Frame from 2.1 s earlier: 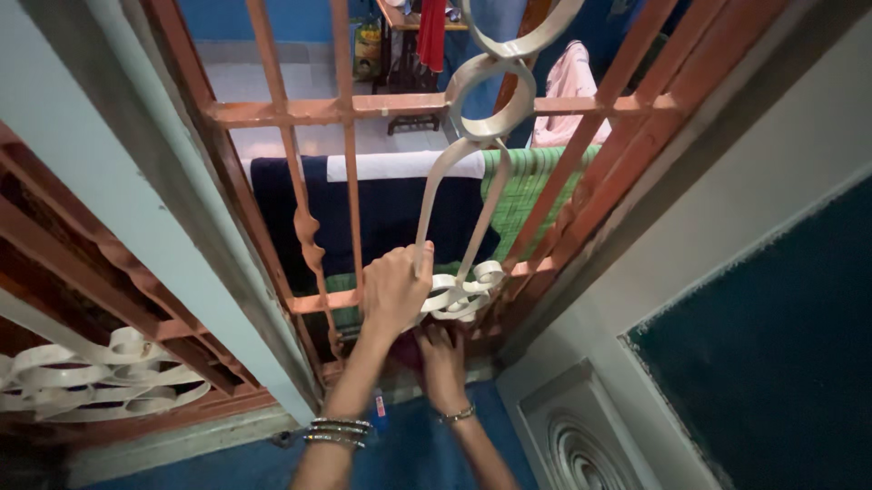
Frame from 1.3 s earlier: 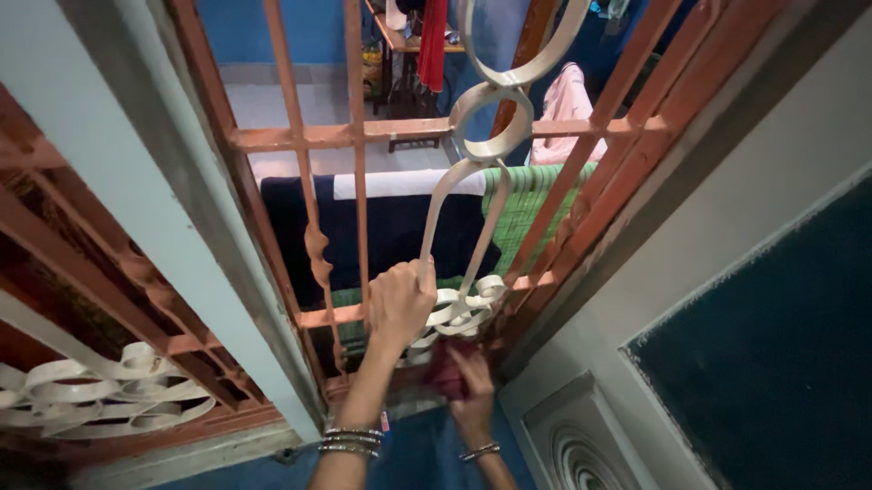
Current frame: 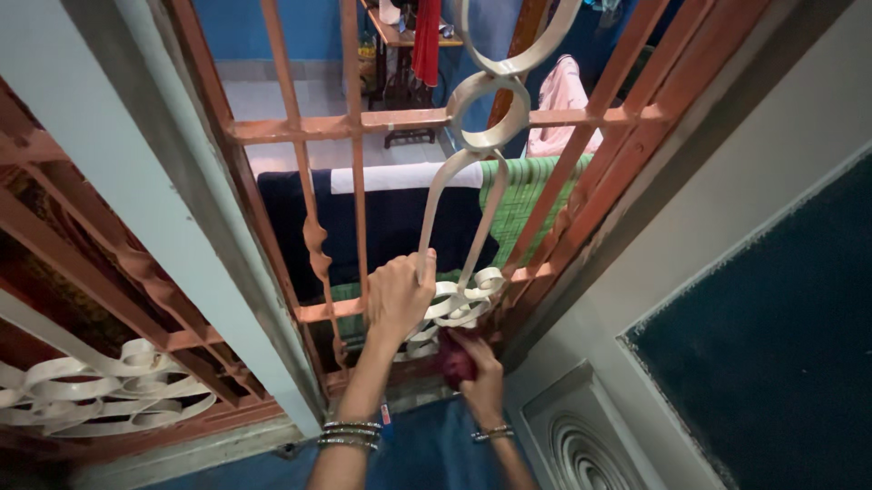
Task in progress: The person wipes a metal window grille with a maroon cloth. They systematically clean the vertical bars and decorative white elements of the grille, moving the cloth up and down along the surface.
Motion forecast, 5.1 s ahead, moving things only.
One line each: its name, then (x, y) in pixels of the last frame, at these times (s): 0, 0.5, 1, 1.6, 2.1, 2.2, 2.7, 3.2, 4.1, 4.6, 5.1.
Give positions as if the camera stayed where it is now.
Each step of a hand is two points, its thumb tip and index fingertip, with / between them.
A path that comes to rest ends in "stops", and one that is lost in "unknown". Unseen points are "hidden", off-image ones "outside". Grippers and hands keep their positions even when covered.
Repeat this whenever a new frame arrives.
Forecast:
maroon cloth: (454, 358) (447, 340) (417, 334) (395, 335) (366, 315) (368, 322) (319, 247) (340, 261) (358, 349) (323, 416) (334, 347)
left hand: (431, 252)/(422, 274) (433, 256)/(418, 274) (365, 320)/(358, 290) (363, 289)/(337, 244) (317, 275)/(337, 252) (319, 283)/(329, 256) (311, 345)/(304, 302) (305, 354)/(294, 303) (316, 392)/(318, 345) (315, 415)/(309, 403) (371, 372)/(333, 348)
right hand: (461, 369)/(457, 327) (462, 359)/(466, 315) (409, 368)/(412, 325) (401, 351)/(392, 314) (375, 346)/(369, 284) (380, 351)/(366, 294) (316, 270)/(366, 198) (336, 237)/(340, 224) (366, 358)/(370, 303) (364, 379)/(359, 333) (349, 283)/(340, 267)

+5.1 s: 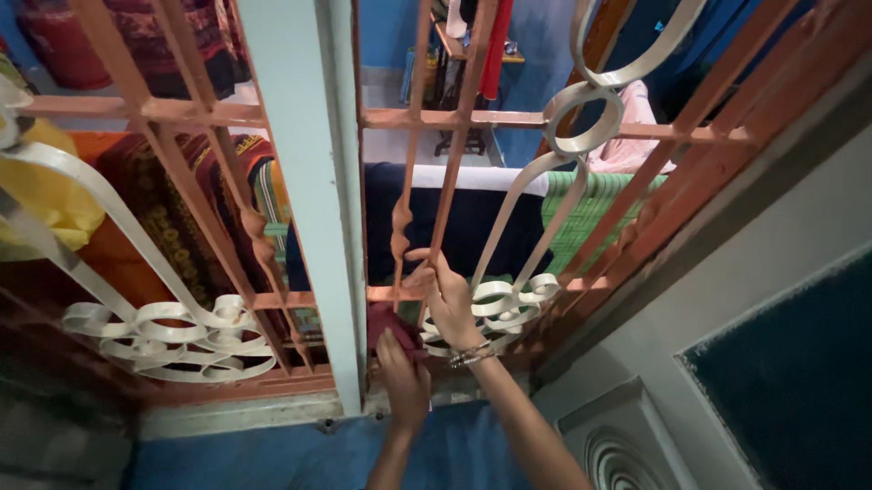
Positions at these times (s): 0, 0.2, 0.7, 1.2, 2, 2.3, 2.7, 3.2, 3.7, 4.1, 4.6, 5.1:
maroon cloth: (388, 331) (390, 332) (391, 343) (384, 387) (393, 340) (394, 332) (388, 337) (386, 342) (388, 349) (389, 345) (384, 340) (392, 346)
blue spray bottle with white and red nozzle: (426, 411) (426, 411) (426, 411) (476, 404) (506, 393) (519, 389) stops
left hand: (419, 359)/(388, 331) (417, 358)/(387, 329) (408, 370)/(383, 340) (397, 406)/(368, 396) (405, 345)/(378, 333) (402, 333)/(388, 323) (396, 344)/(382, 331) (395, 339)/(378, 329) (404, 364)/(383, 349) (402, 369)/(385, 348) (409, 364)/(382, 345) (416, 370)/(398, 352)
right hand: (424, 266)/(413, 252) (415, 272)/(415, 260) (424, 434)/(456, 379) (460, 415)/(470, 399) (468, 366)/(472, 333) (421, 283)/(438, 252) (415, 277)/(426, 284) (412, 287)/(426, 291) (414, 292)/(425, 292) (416, 291)/(425, 284) stops

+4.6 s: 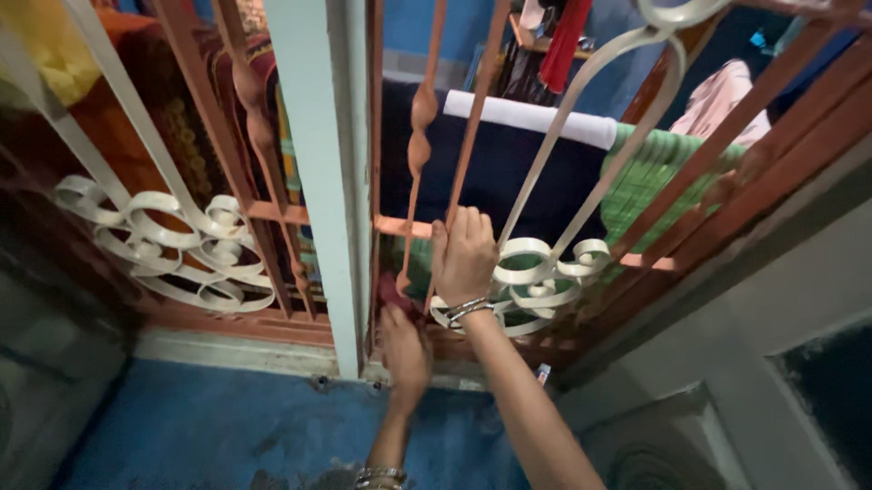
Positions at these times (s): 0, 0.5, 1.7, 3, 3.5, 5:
maroon cloth: (396, 298) (404, 306) (393, 323) (420, 329) (420, 320) (437, 355)
left hand: (419, 330)/(394, 303) (426, 338)/(409, 313) (409, 346)/(385, 315) (435, 350)/(410, 314) (428, 342)/(411, 304) (450, 358)/(449, 320)

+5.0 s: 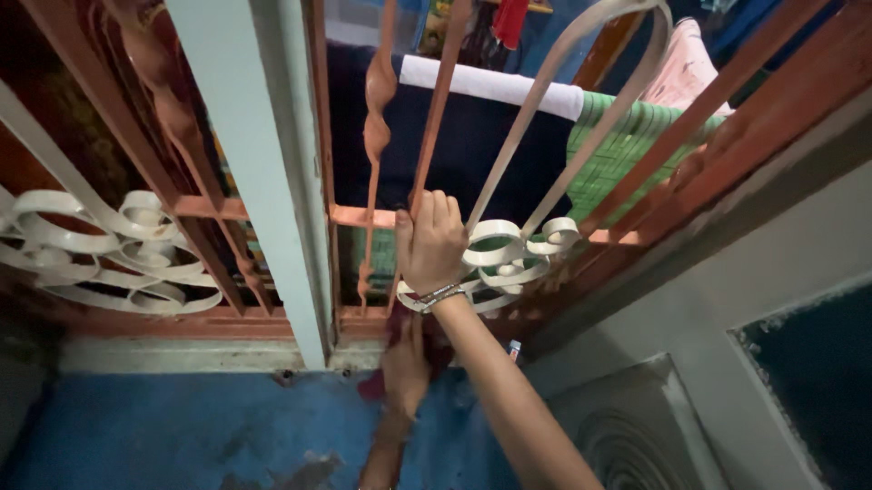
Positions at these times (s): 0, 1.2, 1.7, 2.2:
maroon cloth: (403, 343) (381, 349) (397, 352) (395, 352)
left hand: (417, 344)/(414, 305) (428, 325)/(427, 313) (434, 323)/(432, 310) (435, 318)/(434, 308)

